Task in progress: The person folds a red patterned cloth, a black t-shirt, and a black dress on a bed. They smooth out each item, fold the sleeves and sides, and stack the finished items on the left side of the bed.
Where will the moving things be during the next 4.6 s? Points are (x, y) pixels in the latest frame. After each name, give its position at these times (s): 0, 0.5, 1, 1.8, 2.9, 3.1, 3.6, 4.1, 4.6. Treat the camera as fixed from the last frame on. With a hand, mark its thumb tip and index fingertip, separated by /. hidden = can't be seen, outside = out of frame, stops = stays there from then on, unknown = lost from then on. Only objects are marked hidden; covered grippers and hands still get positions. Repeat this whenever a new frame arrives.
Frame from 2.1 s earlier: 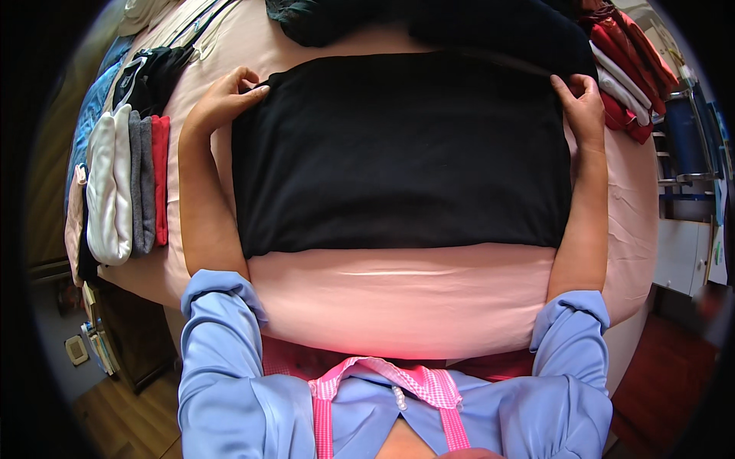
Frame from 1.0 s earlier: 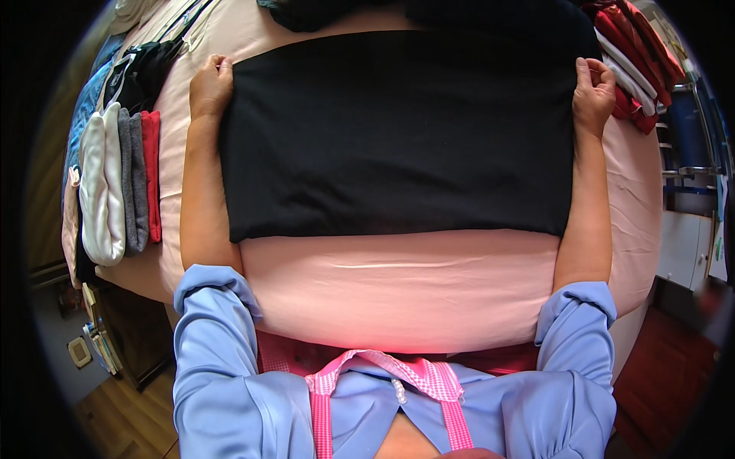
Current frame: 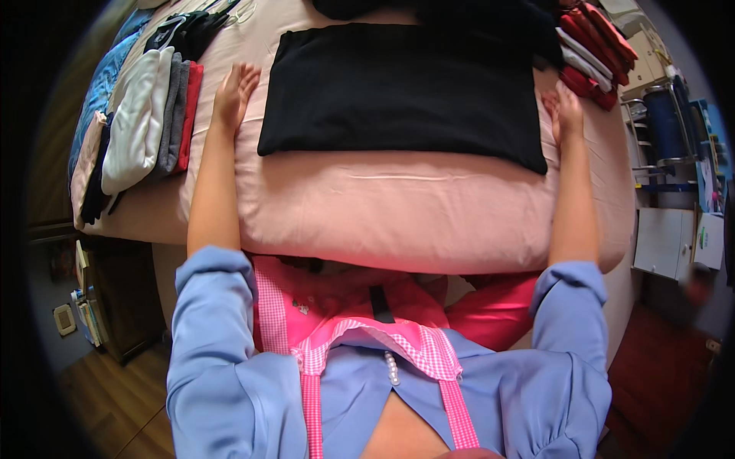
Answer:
plain black garment: (402, 92) (406, 78) (405, 93) (400, 137) (400, 140) (400, 143) (402, 152) (405, 147) (394, 155)
left hand: (234, 62)/(248, 63) (277, 127)/(274, 122) (257, 144)/(256, 146) (260, 184)/(249, 182) (257, 89)/(247, 99) (256, 92)/(247, 102) (356, 136)/(345, 109) (356, 186)/(322, 149) (357, 153)/(333, 116)
right hand: (558, 81)/(553, 83) (532, 142)/(533, 142) (545, 158)/(548, 161) (544, 178)/(549, 192) (535, 90)/(538, 93) (536, 89)/(538, 89) (430, 139)/(443, 118) (467, 182)/(498, 155) (419, 159)/(441, 121)

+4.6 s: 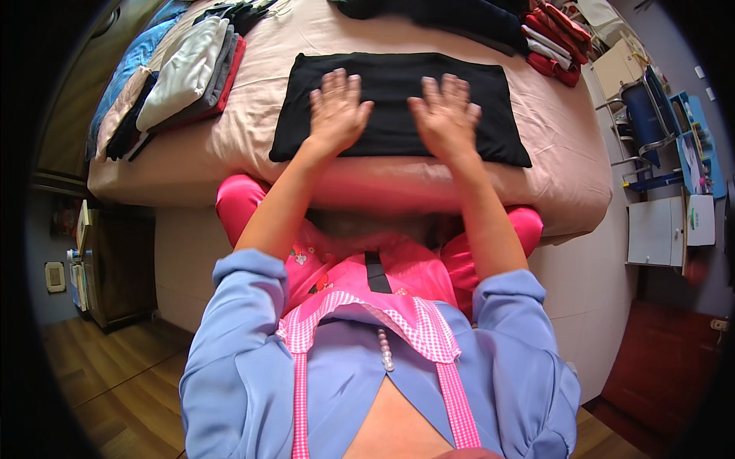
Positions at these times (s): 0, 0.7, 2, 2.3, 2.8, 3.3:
plain black garment: (396, 106) (399, 110) (412, 107) (412, 107) (423, 105) (420, 93)
left hand: (368, 103)/(352, 75) (358, 81)/(339, 59) (315, 91)/(305, 77) (396, 70)/(391, 52) (406, 69)/(397, 61) outside/(383, 1)
right hand: (415, 102)/(431, 79) (460, 75)/(476, 63) (467, 164)/(463, 160) (424, 150)/(418, 157) (417, 146)/(405, 154) (507, 118)/(497, 127)

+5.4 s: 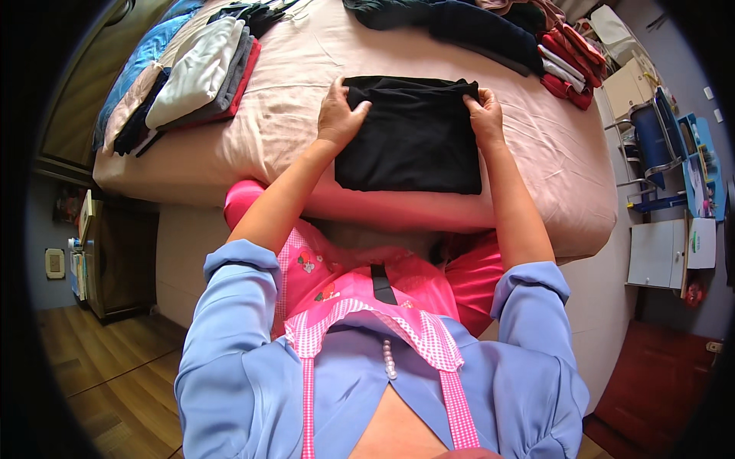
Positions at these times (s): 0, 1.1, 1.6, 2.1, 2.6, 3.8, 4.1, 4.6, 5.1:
plain black garment: (409, 135) (409, 131) (407, 127) (405, 125) (404, 129) (405, 125) (404, 149) (402, 112) (399, 115)
left hand: (369, 102)/(346, 82) (431, 102)/(427, 79) (406, 82)/(382, 85) (400, 76)/(384, 79) (392, 73)/(380, 70) (335, 150)/(364, 127) (328, 173)/(356, 152) (343, 94)/(340, 105) (336, 101)/(329, 89)
right hand: (463, 93)/(468, 91) (468, 87)/(469, 83) (471, 80)/(474, 82) (464, 84)/(469, 88) (459, 79)/(474, 83) (478, 165)/(452, 135) (478, 184)/(455, 164) (468, 94)/(466, 107) (464, 104)/(477, 102)

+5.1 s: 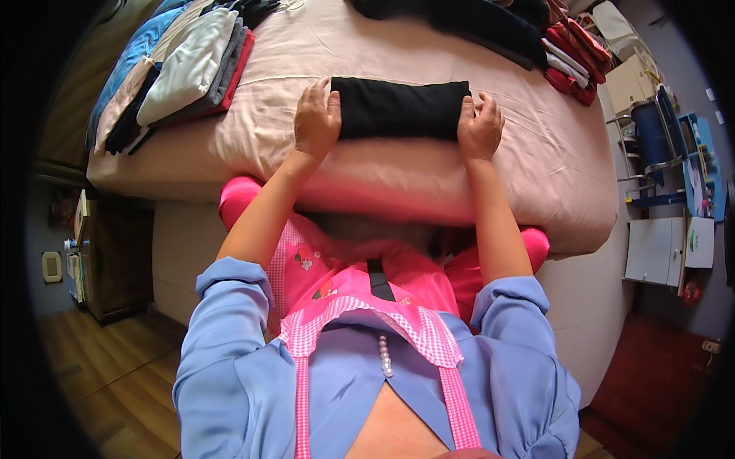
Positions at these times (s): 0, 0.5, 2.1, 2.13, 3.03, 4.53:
plain black garment: (401, 109) (403, 110) (369, 148) (357, 149) (104, 71) (117, 102)
left hand: (334, 93)/(328, 81) (392, 106)/(388, 86) (298, 163)/(340, 143) (290, 164)/(333, 143) (77, 88)/(89, 65) (188, 26)/(176, 17)
right hand: (467, 97)/(480, 96) (397, 108)/(401, 88) (403, 148)/(399, 118) (395, 148)/(390, 120) (353, 136)/(359, 110) (342, 138)/(354, 114)

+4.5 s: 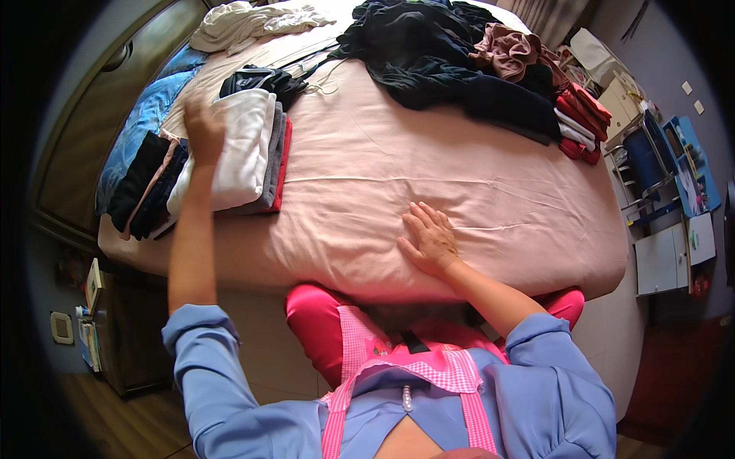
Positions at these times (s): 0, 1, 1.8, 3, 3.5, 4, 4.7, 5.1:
dark green patterned long-sleeve shirt: (419, 80) (422, 81) (405, 182) (426, 296) (423, 317) (500, 302) (445, 295) (497, 285)
left hand: (219, 106)/(204, 92) (399, 111)/(393, 106) (393, 265)/(369, 250) (350, 261)/(375, 242) (318, 290)/(362, 255) (379, 269)/(370, 240) (428, 231)/(428, 206) (365, 250)/(355, 234)
right hand: (402, 241)/(408, 215) (395, 238)/(401, 218) (413, 225)/(437, 189) (469, 297)/(467, 267) (446, 285)/(436, 264) (556, 246)/(552, 230) (499, 243)/(492, 229) (620, 200)/(619, 184)

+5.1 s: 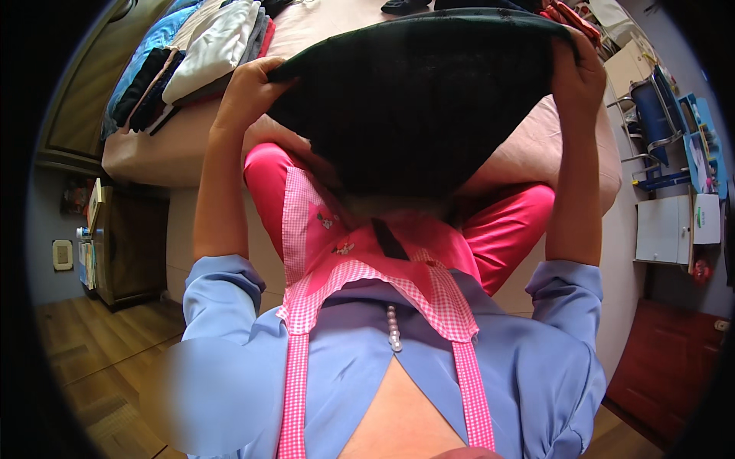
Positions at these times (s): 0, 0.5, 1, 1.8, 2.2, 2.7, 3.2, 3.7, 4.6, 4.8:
dark green patterned long-sleeve shirt: (413, 98) (397, 102) (367, 115) (294, 237) (315, 242) (430, 25) (415, 83) (391, 69) stops
left hand: (298, 78)/(293, 70) (273, 21)/(283, 11) outside (121, 291)/(125, 303) (90, 319)/(85, 315) outside/(204, 1) (320, 39)/(312, 46) (374, 24)/(367, 17) (380, 33)/(376, 20) (382, 33)/(377, 19)
right hand: (561, 37)/(557, 23) (619, 47)/(621, 47) (582, 58)/(580, 20) (439, 197)/(445, 146) (517, 198)/(510, 180) (626, 73)/(624, 76) (510, 73)/(522, 71) (411, 29)/(411, 23) (385, 30)/(392, 17) (431, 35)/(441, 22)

